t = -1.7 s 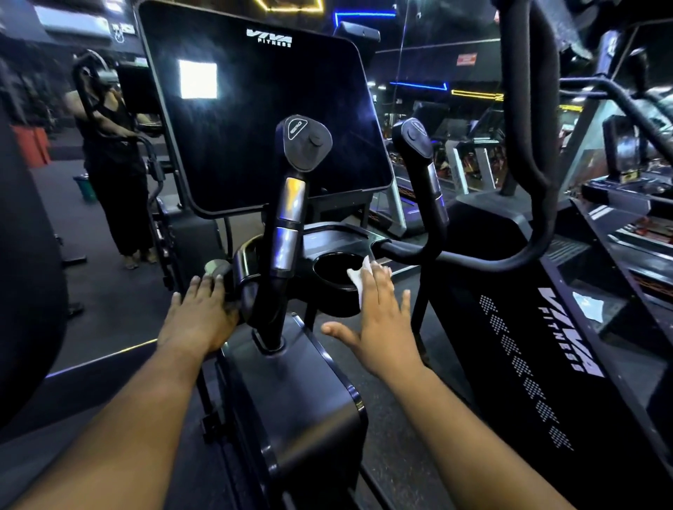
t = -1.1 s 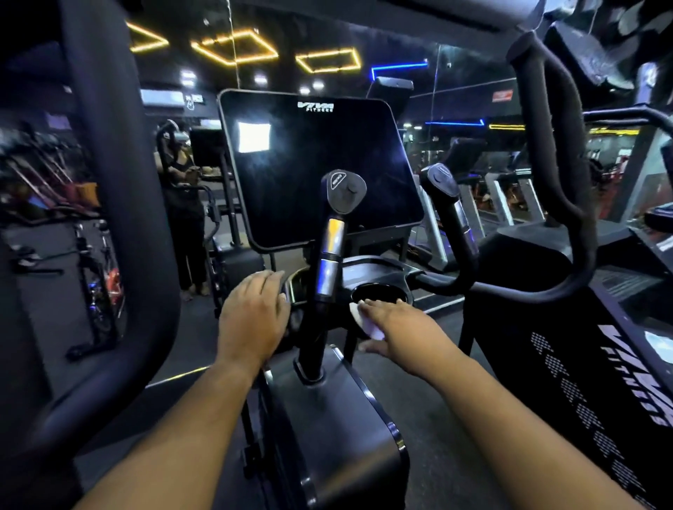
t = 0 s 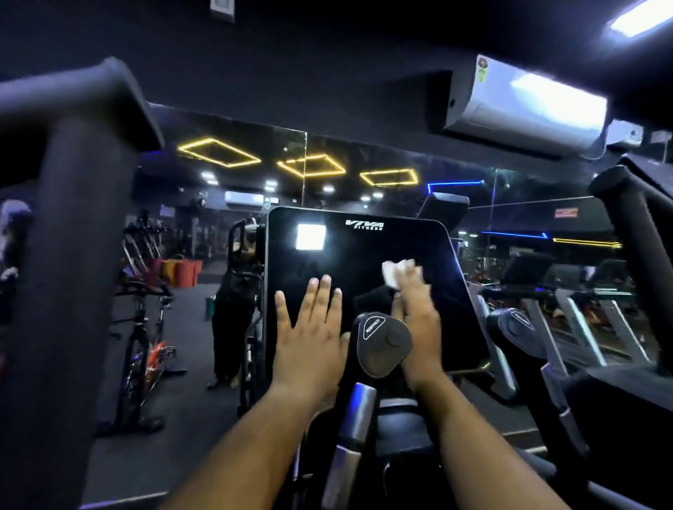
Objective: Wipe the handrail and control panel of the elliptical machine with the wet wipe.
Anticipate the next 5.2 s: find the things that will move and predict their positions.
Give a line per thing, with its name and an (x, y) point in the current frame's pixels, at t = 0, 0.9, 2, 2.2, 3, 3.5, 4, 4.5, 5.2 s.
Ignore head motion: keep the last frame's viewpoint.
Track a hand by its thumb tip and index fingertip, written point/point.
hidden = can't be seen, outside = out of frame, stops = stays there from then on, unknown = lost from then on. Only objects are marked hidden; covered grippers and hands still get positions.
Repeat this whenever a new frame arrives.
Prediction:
white wet wipe: (395, 273) (362, 232) (456, 299) (469, 328) (421, 247) (409, 267) (428, 347) (396, 239) (343, 231)
left hand: (335, 332)/(340, 282) (337, 322)/(320, 309) unknown
right hand: (399, 296)/(397, 268) (344, 251)/(353, 226) (420, 307)/(453, 283) (428, 341)/(463, 316) (381, 257)/(414, 236) (374, 287)/(399, 256) (388, 391)/(411, 333) (362, 252)/(390, 228) (324, 257)/(335, 223)

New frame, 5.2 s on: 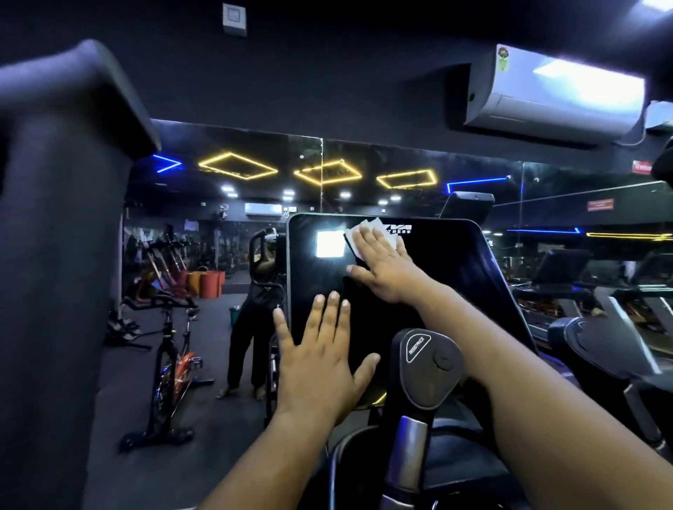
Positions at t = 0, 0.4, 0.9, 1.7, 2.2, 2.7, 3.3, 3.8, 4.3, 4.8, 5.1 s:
white wet wipe: (369, 236) (321, 231) (317, 264) (336, 308) (370, 319) (469, 337) (478, 302) (471, 362) (448, 385) outside outside
left hand: (367, 352)/(337, 313) (331, 368)/(287, 317) (351, 417)/(279, 314) (337, 418)/(273, 318) (340, 419)/(275, 319) (364, 427)/(308, 318) (361, 414)/(309, 320) (365, 407)/(317, 327) (368, 425)/(324, 347) (345, 483)/(336, 429) outside
right hand: (351, 264)/(360, 228) (296, 266)/(309, 225) (308, 304)/(307, 254) (304, 365)/(321, 302) (336, 365)/(364, 326) (427, 380)/(448, 322) (439, 325)/(472, 290) (430, 423)/(454, 348) (445, 432)/(423, 414) (477, 491)/(466, 483) outside

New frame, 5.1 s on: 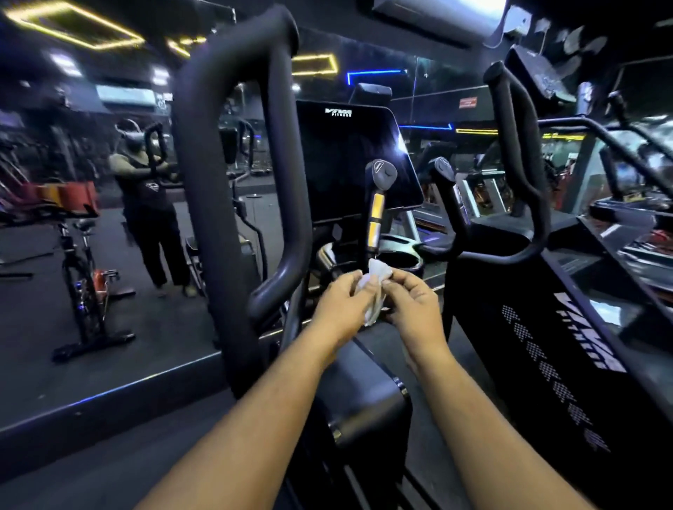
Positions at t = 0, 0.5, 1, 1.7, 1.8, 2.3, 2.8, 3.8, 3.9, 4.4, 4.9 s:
white wet wipe: (372, 286) (340, 371) (321, 387) (337, 78) (319, 9) (283, 113) (282, 88) (267, 17) (270, 24) (271, 1) (231, 36)
left hand: (378, 276)/(373, 277) (325, 357)/(330, 366) (315, 366)/(312, 359) (269, 188)/(251, 114) (267, 177)/(234, 90) (255, 213)/(221, 128) (250, 215)/(219, 129) (255, 213)/(213, 126) (255, 213)/(211, 126) (253, 217)/(213, 127) (249, 244)/(197, 169)
right hand: (384, 287)/(377, 278) (370, 375)/(362, 358) (336, 388)/(339, 391) (369, 85)/(354, 47) (348, 69)/(333, 8) (296, 170)/(279, 127) (280, 157)/(271, 95) (254, 89)/(239, 47) (245, 103)/(223, 47) (298, 55)/(284, 4) (259, 110)/(217, 40)

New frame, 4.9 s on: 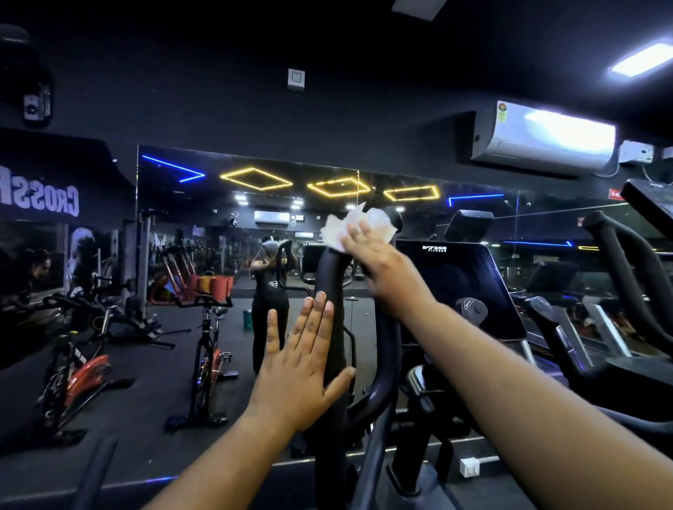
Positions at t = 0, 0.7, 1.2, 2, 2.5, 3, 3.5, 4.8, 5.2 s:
white wet wipe: (357, 228) (329, 296) (384, 271) (375, 358) (370, 386) (396, 348) (386, 313) (329, 293) (330, 422)
left hand: (349, 367)/(323, 307) (347, 391)/(301, 311) (363, 380)/(336, 303) (345, 366)/(332, 309) (340, 367)/(332, 312) (345, 361)/(338, 303) (342, 361)/(337, 303) (315, 394)/(280, 309) (320, 403)/(315, 333)
right hand: (369, 268)/(349, 231) (354, 341)/(329, 306) (413, 293)/(393, 266) (398, 406)/(380, 370) (348, 466)/(366, 398) (377, 376)/(400, 339) (395, 348)/(390, 312) (332, 332)/(312, 297) (354, 451)/(320, 431)

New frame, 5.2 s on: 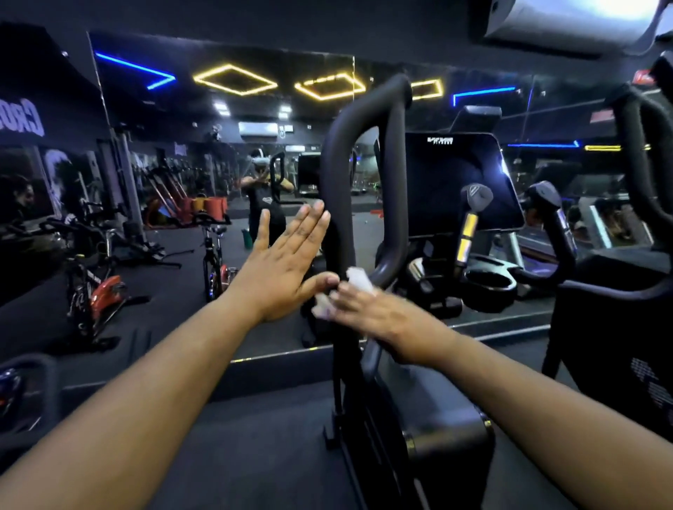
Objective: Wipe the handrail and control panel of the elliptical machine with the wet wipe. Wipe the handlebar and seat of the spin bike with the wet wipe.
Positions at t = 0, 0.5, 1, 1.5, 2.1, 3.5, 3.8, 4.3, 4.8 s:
white wet wipe: (343, 293) (354, 334) (379, 366) (376, 330) (357, 363) (398, 126) (388, 208) (374, 346) (316, 508)
left hand: (334, 273)/(323, 214) (358, 281)/(356, 230) (366, 288)/(356, 238) (363, 288)/(354, 238) (363, 287)/(354, 238) (360, 268)/(348, 213) (357, 274)/(346, 218) (350, 303)/(339, 250) (299, 478)/(298, 486)
right hand: (365, 315)/(334, 301) (355, 373)/(347, 337) (386, 383)/(375, 358) (368, 385)/(359, 331) (350, 379)/(361, 339) (427, 151)/(414, 114) (394, 247)/(377, 215) (385, 329)/(376, 308) (316, 480)/(321, 464)

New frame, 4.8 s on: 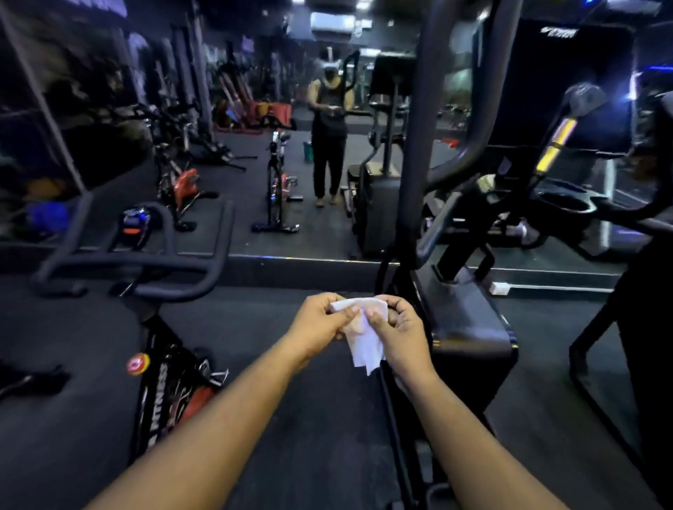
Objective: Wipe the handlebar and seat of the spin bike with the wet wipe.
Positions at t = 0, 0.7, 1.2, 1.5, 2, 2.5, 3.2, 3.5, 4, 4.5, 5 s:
white wet wipe: (364, 330) (278, 466) outside outside outside hidden hidden outside outside outside outside
left hand: (354, 310)/(352, 316) (269, 467)/(235, 441) outside outside outside unknown
right hand: (367, 311)/(372, 304) (276, 445)/(281, 454) outside outside outside unknown

